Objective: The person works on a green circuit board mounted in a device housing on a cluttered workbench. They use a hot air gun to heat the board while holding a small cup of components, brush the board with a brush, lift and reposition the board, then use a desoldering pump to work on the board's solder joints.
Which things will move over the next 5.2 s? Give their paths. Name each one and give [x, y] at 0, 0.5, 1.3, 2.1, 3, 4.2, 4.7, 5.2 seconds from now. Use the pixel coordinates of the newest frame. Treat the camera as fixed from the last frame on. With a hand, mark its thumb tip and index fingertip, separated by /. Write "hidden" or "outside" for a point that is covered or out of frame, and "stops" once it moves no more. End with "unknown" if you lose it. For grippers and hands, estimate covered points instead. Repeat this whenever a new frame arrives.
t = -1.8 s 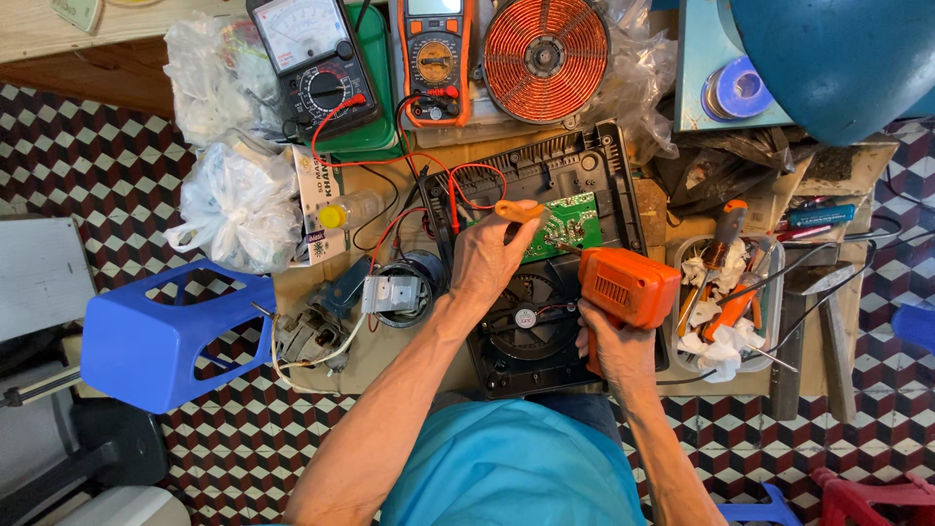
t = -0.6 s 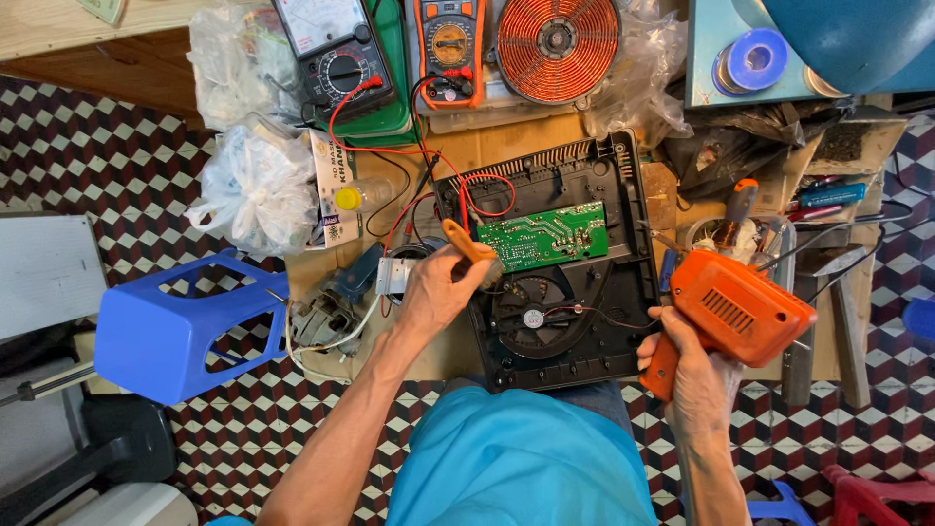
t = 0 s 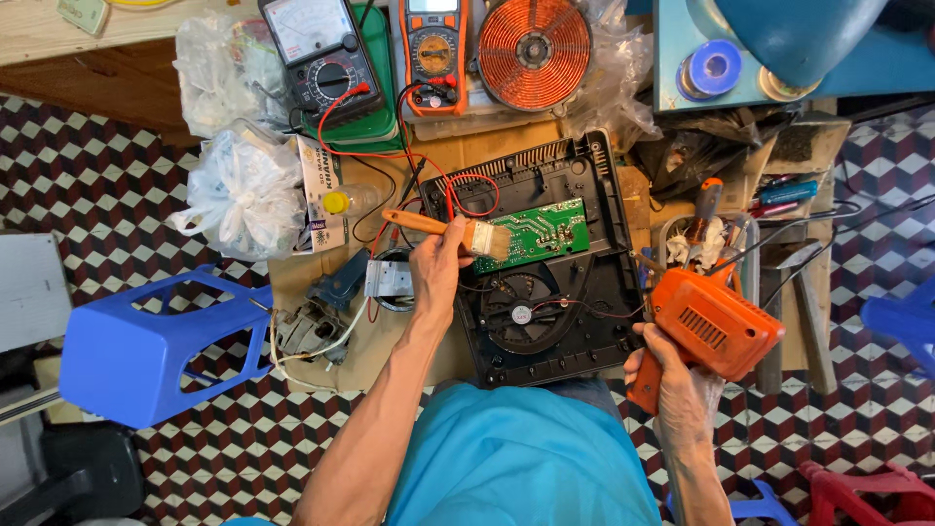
orange soldering gun: [707, 326] [760, 315] [750, 283] [810, 265] [745, 240] stops
wooden-handled paintbrush: [450, 231] [447, 234] [484, 228] [526, 217] [568, 176] [590, 168] stops
green circuit board: [532, 235] [532, 235] [532, 235] [561, 219] [620, 165] [632, 94] stops
left hand: [459, 219]/[469, 234] [446, 222]/[459, 227] [491, 240]/[484, 217] [530, 260]/[526, 195] [584, 225]/[587, 138] [637, 129]/[615, 124] [637, 125]/[616, 129] [644, 122]/[624, 116]
right hand: [654, 328]/[650, 323] [698, 324]/[702, 306] [701, 306]/[697, 301] [797, 300]/[869, 279] [685, 183]/[657, 186] [702, 157]/[682, 155] [700, 160]/[680, 161] [702, 163]/[684, 167]

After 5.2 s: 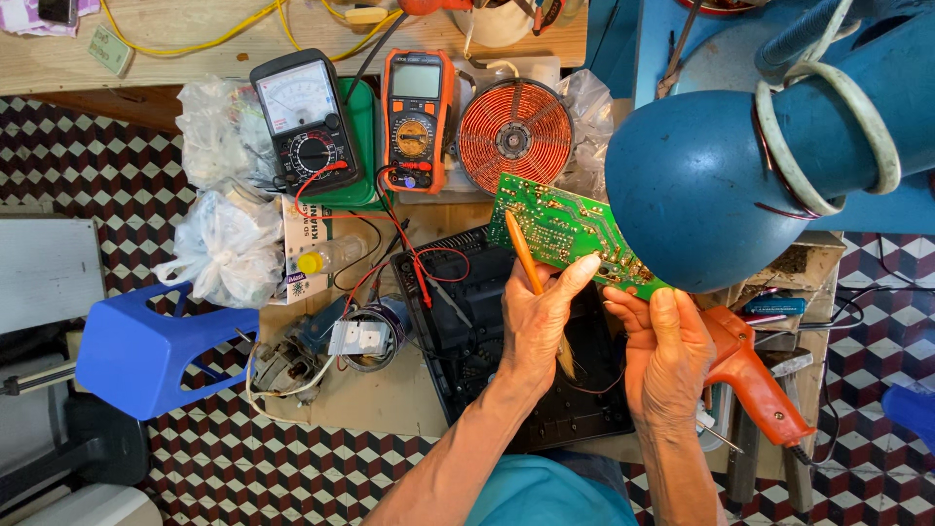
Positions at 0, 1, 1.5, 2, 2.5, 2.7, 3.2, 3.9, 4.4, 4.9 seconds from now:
wooden-handled paintbrush: [536, 289] [536, 302] [510, 308] [503, 307] [499, 303] [500, 304] [497, 311] [495, 310] [494, 313] [494, 320]
green circuit board: [579, 237] [577, 226] [560, 243] [562, 252] [559, 250] [558, 250] [544, 253] [544, 261] [543, 262] [533, 267]
left hand: [589, 262]/[578, 244] [587, 273]/[561, 270] [550, 279]/[537, 266] [554, 282]/[551, 264] [548, 280]/[545, 273] [548, 280]/[545, 274] [536, 287]/[535, 283] [538, 288]/[536, 285] [535, 290]/[532, 291] [529, 296]/[524, 303]
right hand: [663, 293]/[645, 292] [645, 303]/[632, 297] [628, 309]/[612, 305] [628, 313]/[611, 309] [622, 310]/[606, 294] [622, 311]/[605, 297] [618, 310]/[600, 303] [611, 314]/[593, 299] [610, 314]/[592, 300] [608, 318]/[588, 306]

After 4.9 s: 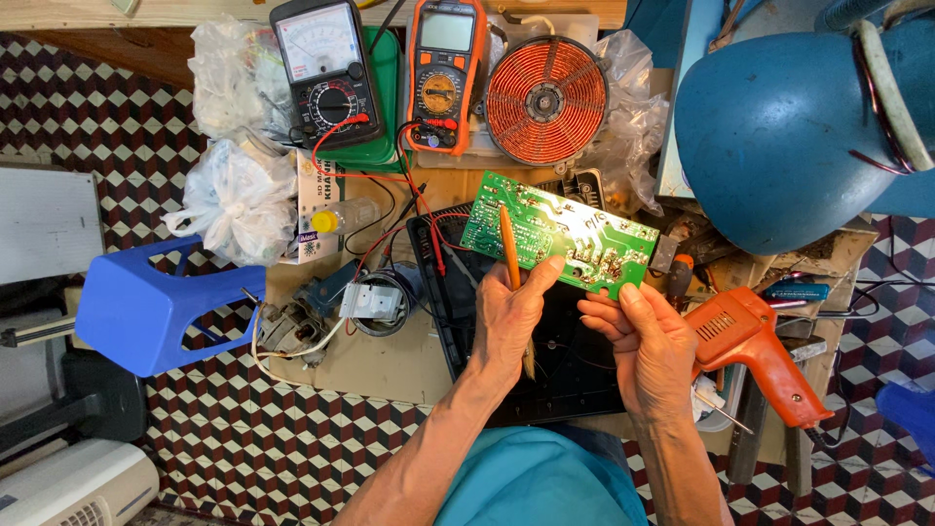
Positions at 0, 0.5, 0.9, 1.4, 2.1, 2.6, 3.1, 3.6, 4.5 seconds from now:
wooden-handled paintbrush: [516, 288] [522, 300] [505, 299] [500, 299] [502, 301] [507, 303] [508, 302] [511, 301] [520, 304]
green circuit board: [560, 235] [553, 240] [559, 245] [553, 252] [554, 256] [546, 253] [548, 253] [553, 257] [557, 250]
left hand: [555, 264]/[547, 272] [558, 282]/[553, 276] [544, 280]/[529, 288] [543, 279]/[526, 282] [544, 279]/[530, 282] [549, 283]/[538, 285] [551, 286]/[538, 285] [554, 283]/[538, 281] [562, 288]/[553, 290]
right hand: [633, 292]/[611, 279] [627, 299]/[610, 291] [628, 301]/[606, 293] [616, 304]/[597, 288] [614, 310]/[598, 290] [617, 308]/[597, 292] [615, 310]/[597, 291] [613, 315]/[598, 294] [619, 311]/[604, 290]

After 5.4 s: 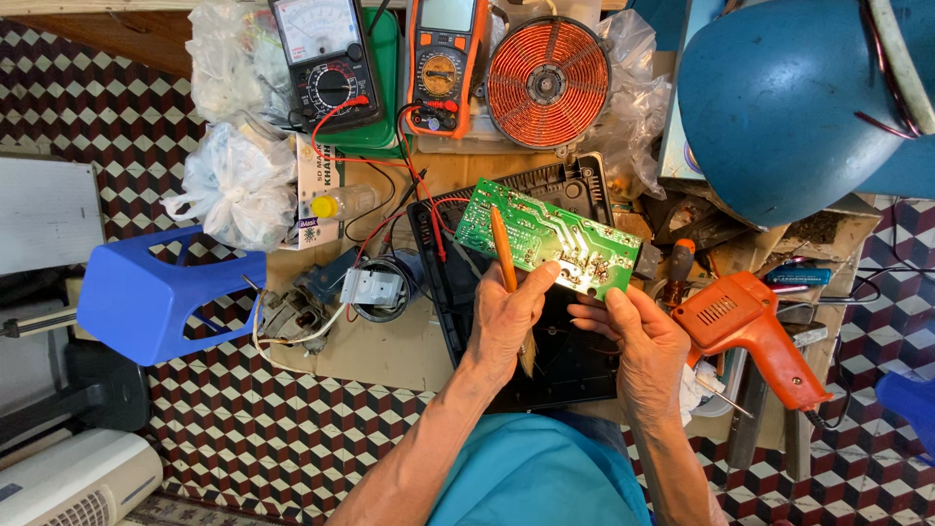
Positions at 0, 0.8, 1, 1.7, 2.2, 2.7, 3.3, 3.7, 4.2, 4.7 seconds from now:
wooden-handled paintbrush: [511, 286] [506, 287] [507, 289] [487, 293] [487, 311] [455, 307] [809, 441] outside outside outside
green circuit board: [548, 240] [549, 239] [548, 240] [516, 251] [528, 250] [519, 257] [497, 226] stops
left hand: [551, 267]/[542, 274] [548, 270]/[540, 274] [551, 270]/[546, 274] [520, 267]/[516, 283] [510, 280]/[521, 283] [463, 275]/[476, 276] [740, 441]/[789, 399] [717, 355]/[722, 294] outside outside
right hand: [617, 295]/[599, 279] [609, 296]/[597, 277] [606, 295]/[595, 276] [579, 282]/[565, 274] [588, 259]/[576, 252] [570, 279]/[583, 265] [797, 412]/[791, 382] outside outside outside

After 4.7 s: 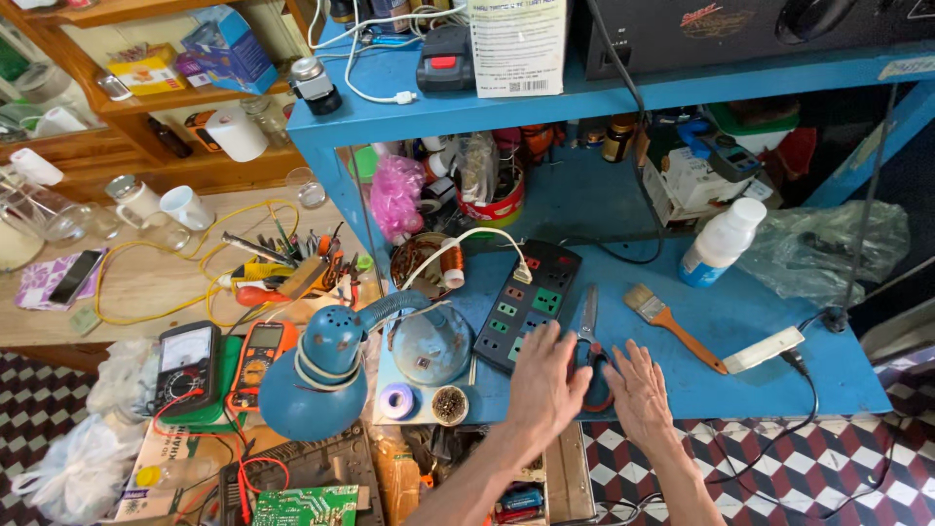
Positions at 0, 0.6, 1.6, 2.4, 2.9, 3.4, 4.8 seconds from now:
gray desoldering pump: hidden hidden hidden hidden hidden [446, 136] outside
left hand: [585, 367]/[572, 335] [536, 492]/[578, 476] [536, 477]/[533, 453] unknown
right hand: [605, 365]/[612, 336] [640, 512]/[620, 446] [526, 261]/[514, 256] [358, 115]/[360, 126] [360, 85]/[356, 93] [434, 126]/[428, 136] outside

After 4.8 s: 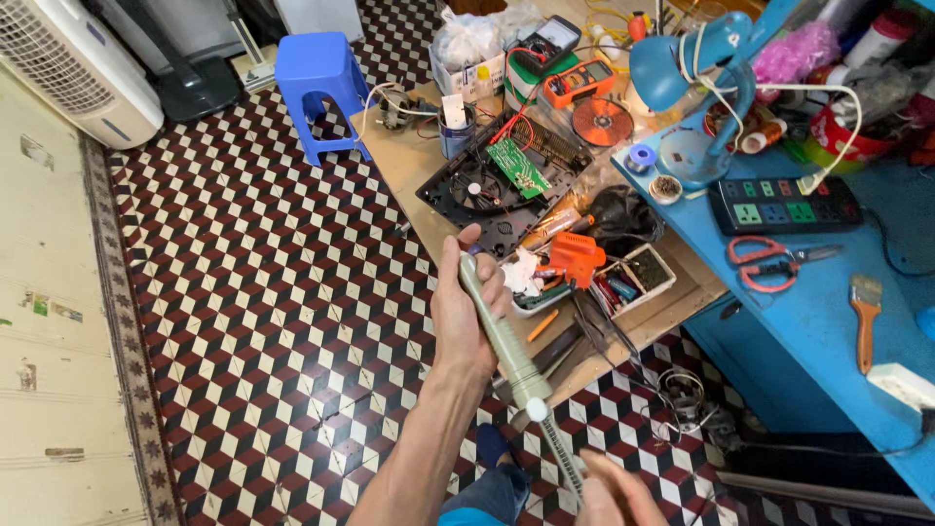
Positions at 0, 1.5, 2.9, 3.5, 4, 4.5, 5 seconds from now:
orange soldering gun: [576, 257] [576, 257] [576, 257] [576, 257] [576, 257] [573, 322] [606, 337]
gray desoldering pump: [522, 373] [409, 273] [495, 246] [503, 271] [509, 192] [475, 97] [486, 110]
left hand: [447, 246]/[477, 236] [353, 175]/[375, 173] [523, 171]/[538, 179] [532, 198]/[529, 211] [492, 187]/[517, 205] [476, 103]/[486, 108] [493, 131]/[493, 122]
right hand: [595, 475]/[600, 454] [459, 326]/[454, 332] [466, 292]/[475, 301] [474, 325]/[484, 330] [541, 236]/[567, 204] [563, 354]/[600, 347] [591, 318]/[597, 330]

